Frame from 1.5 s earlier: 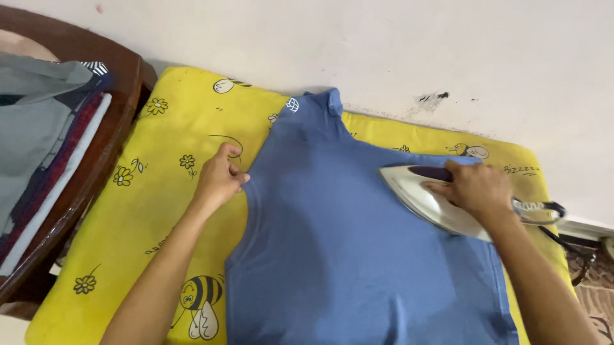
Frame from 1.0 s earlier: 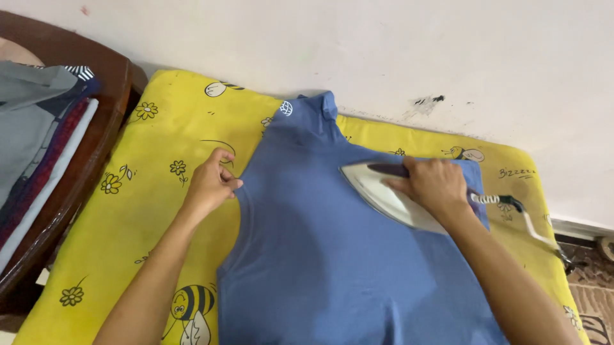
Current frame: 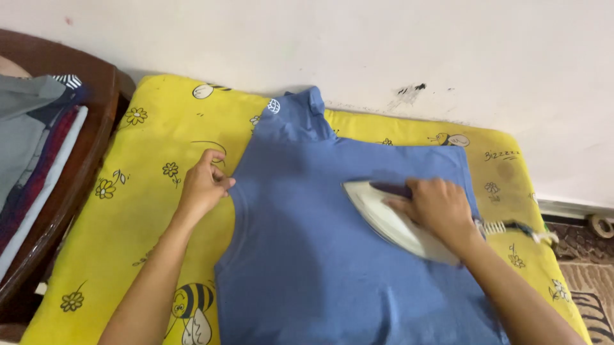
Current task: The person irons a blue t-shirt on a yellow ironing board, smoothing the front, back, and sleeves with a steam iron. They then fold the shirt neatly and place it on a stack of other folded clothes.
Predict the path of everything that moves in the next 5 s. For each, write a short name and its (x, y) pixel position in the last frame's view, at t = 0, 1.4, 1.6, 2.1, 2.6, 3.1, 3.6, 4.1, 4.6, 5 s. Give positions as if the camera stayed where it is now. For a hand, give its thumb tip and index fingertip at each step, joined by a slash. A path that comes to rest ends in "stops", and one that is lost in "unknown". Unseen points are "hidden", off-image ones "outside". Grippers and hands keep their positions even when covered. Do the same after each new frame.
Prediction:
white and purple steam iron: (403, 218) (337, 265) (310, 269) (300, 287) (365, 271) (306, 223) (337, 269) (524, 216) (539, 221) (539, 221)
blue t-shirt: (345, 240) (345, 240) (345, 240) (345, 240) (345, 240) (345, 240) (345, 240) (345, 240) (350, 229) (351, 180)
left hand: (232, 182)/(224, 158) (218, 284)/(198, 254) (219, 285)/(199, 255) (229, 342)/(188, 296) outside/(182, 296) outside/(180, 296) unknown
right hand: (388, 202)/(410, 193) (322, 275)/(346, 255) (287, 279)/(311, 260) (275, 299)/(302, 277) (342, 267)/(371, 252) (280, 215)/(309, 200) (318, 273)/(342, 256) (513, 180)/(548, 200) (443, 155)/(443, 149) (462, 115)/(467, 113)

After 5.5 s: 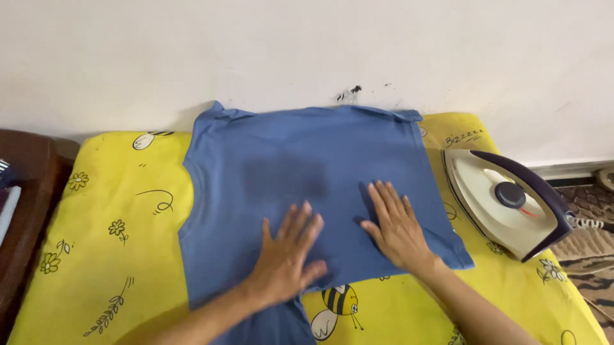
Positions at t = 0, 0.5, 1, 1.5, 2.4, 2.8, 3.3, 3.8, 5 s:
white and purple steam iron: (505, 201) (505, 201) (485, 194) (379, 198) (404, 238) (362, 254) (373, 258) (223, 257) (258, 269)
left hand: (318, 261)/(315, 218) (315, 310)/(331, 275) (243, 294)/(234, 258) (314, 309)/(303, 297) (292, 313)/(290, 314) (291, 314)/(290, 318) (292, 315)/(292, 317) (292, 324)/(287, 322) (193, 298)/(148, 272)
right hand: (366, 220)/(375, 184) (448, 268)/(464, 249) (471, 170)/(508, 172) (364, 200)/(392, 181) (387, 238)/(426, 227) (355, 275)/(381, 249) (356, 259)/(390, 244) (200, 256)/(230, 234) (237, 267)/(267, 245)

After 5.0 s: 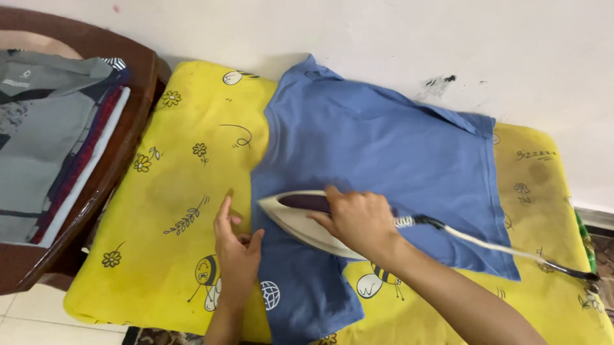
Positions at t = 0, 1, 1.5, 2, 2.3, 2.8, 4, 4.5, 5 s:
white and purple steam iron: (324, 220) (389, 218) (459, 176) (468, 176) (468, 176) (468, 176) (486, 242) (498, 248) (511, 246)
left hand: (261, 230)/(229, 196) (250, 238)/(217, 205) (276, 231)/(265, 198) (372, 274)/(398, 241) (379, 291)/(394, 248) (523, 344)/(520, 288) outside (336, 254)/(342, 261) (333, 255)/(336, 260)
right hand: (309, 213)/(339, 201) (381, 220)/(407, 205) (453, 168)/(478, 145) (508, 274)/(503, 264) (510, 277)/(510, 273) (528, 222)/(519, 210) (455, 239)/(495, 232) (464, 254)/(503, 246) (485, 258)/(520, 247)

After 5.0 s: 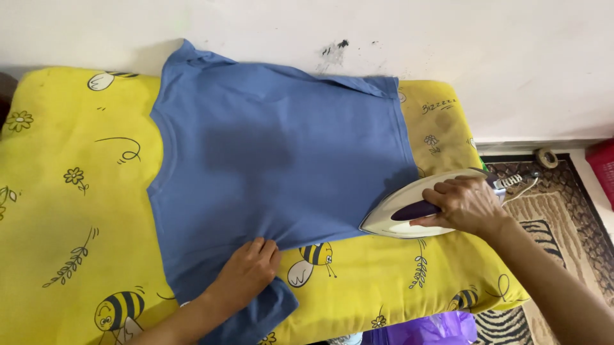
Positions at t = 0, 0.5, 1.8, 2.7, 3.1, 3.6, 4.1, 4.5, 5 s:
white and purple steam iron: (427, 205) (402, 214) (473, 157) stops
blue t-shirt: (283, 158) (283, 158) (283, 158) (294, 185) (298, 190) (333, 194) outside (294, 170) (295, 178)
left hand: (266, 256)/(270, 261) (264, 256)/(269, 257) (194, 318)/(211, 292) (130, 218)/(162, 219) (124, 263)/(93, 203) outside outside (153, 265)/(135, 213) (160, 279)/(144, 242)
right hand: (408, 222)/(436, 203) (382, 232)/(411, 213) (427, 233)/(423, 217) (448, 175)/(429, 186) (476, 187)/(476, 177) (574, 80)/(577, 98) outside (422, 197)/(435, 177) (434, 207)/(437, 197)

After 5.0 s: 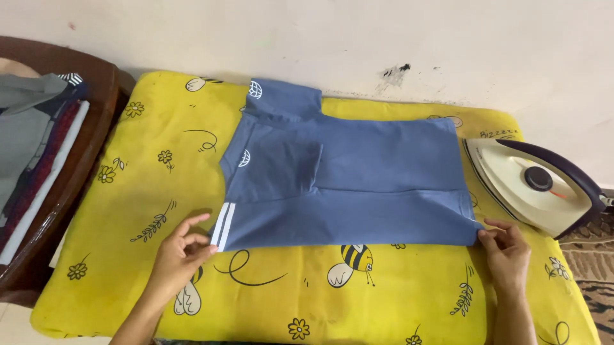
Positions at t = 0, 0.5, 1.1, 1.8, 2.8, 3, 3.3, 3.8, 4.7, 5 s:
white and purple steam iron: (532, 185) (532, 185) (532, 185) (532, 185) (401, 234) (359, 234) (276, 222) (307, 234) (374, 219) (418, 225)
left hand: (216, 251)/(208, 217) (214, 245)/(198, 209) (345, 257)/(356, 215) (362, 281)/(374, 238) (204, 251)/(178, 225) (212, 245)/(177, 219) (212, 245)/(181, 218) (205, 242)/(175, 216) stops
right hand: (482, 232)/(486, 222) (475, 229)/(485, 215) (452, 195)/(459, 181) (407, 225)/(424, 194) (384, 236)/(401, 215) (343, 236)/(366, 216) (253, 218)/(273, 200) (292, 246)/(312, 223) (355, 210)/(385, 198) (406, 231)/(431, 214)

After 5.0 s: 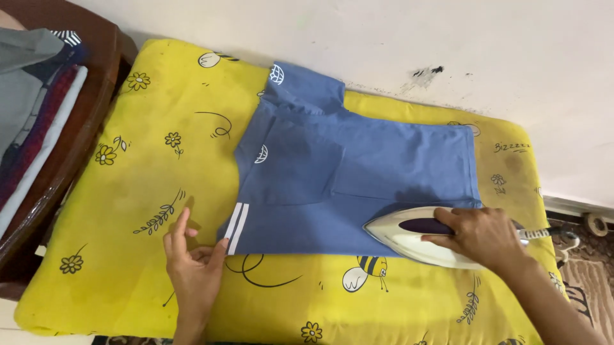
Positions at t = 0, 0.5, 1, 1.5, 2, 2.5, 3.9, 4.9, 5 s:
white and purple steam iron: (439, 236) (446, 228) (505, 247) (467, 240) (427, 230) (463, 238) (534, 203) stops
blue t-shirt: (353, 184) (353, 184) (353, 184) (353, 184) (353, 184) (353, 184) (368, 190) stops
left hand: (223, 239)/(186, 208) (222, 240)/(187, 208) (220, 240)/(186, 209) (218, 236)/(188, 209) (217, 235)/(189, 209) (216, 234)/(186, 207) (281, 215)/(265, 180) (259, 181)/(239, 160) (252, 181)/(243, 167)
right hand: (425, 240)/(450, 224) (430, 222)/(462, 217) (487, 223)/(522, 224) (454, 249)/(476, 235) (404, 234)/(430, 221) (438, 251)/(467, 237) (363, 160)/(372, 172) (332, 193)/(335, 185) (334, 192)/(336, 188)

